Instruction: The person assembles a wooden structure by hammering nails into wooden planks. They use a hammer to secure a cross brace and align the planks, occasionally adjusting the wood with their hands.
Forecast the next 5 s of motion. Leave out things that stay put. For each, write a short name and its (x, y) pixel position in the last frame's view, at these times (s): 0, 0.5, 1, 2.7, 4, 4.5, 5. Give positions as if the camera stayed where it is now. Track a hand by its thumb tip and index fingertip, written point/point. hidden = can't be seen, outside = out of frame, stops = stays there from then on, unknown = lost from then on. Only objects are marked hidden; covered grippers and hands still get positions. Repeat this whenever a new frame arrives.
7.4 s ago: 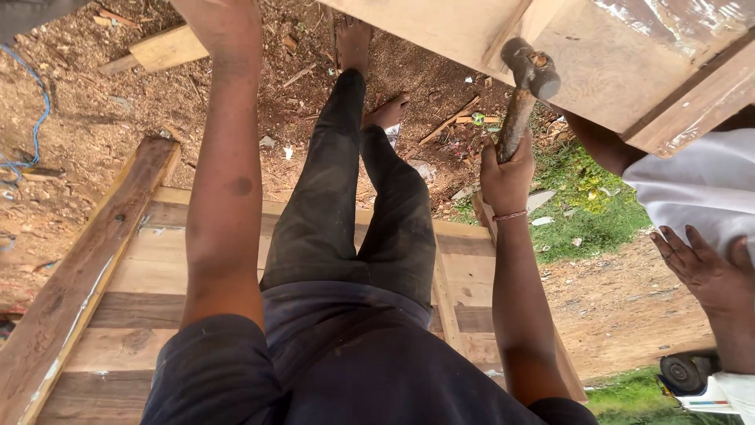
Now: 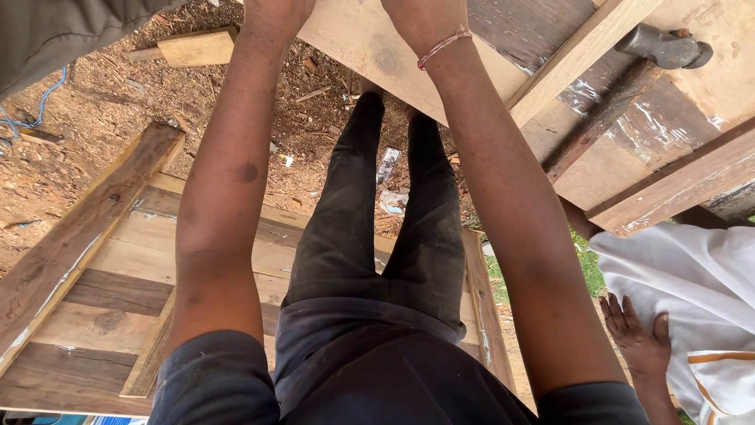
small plastic bag of nails: hidden (366, 0) hidden hidden outside outside outside

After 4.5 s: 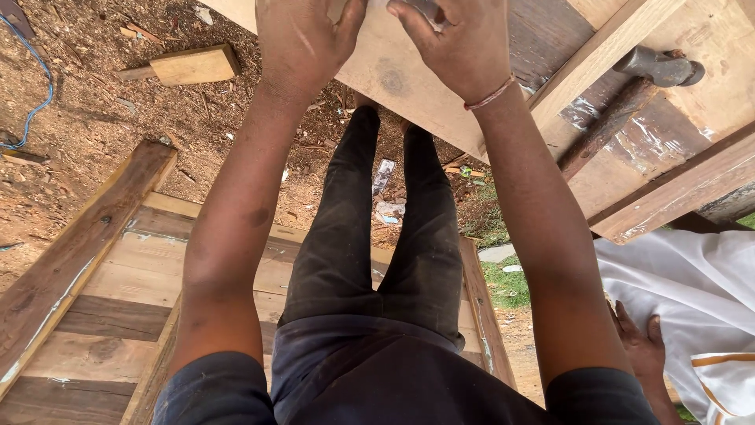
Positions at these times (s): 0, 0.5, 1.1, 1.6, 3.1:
small plastic bag of nails: (407, 5) (393, 6) outside outside (380, 1)
right hand: (398, 19)/(416, 0) (405, 11)/(415, 11) (422, 11)/outside (426, 4)/outside outside

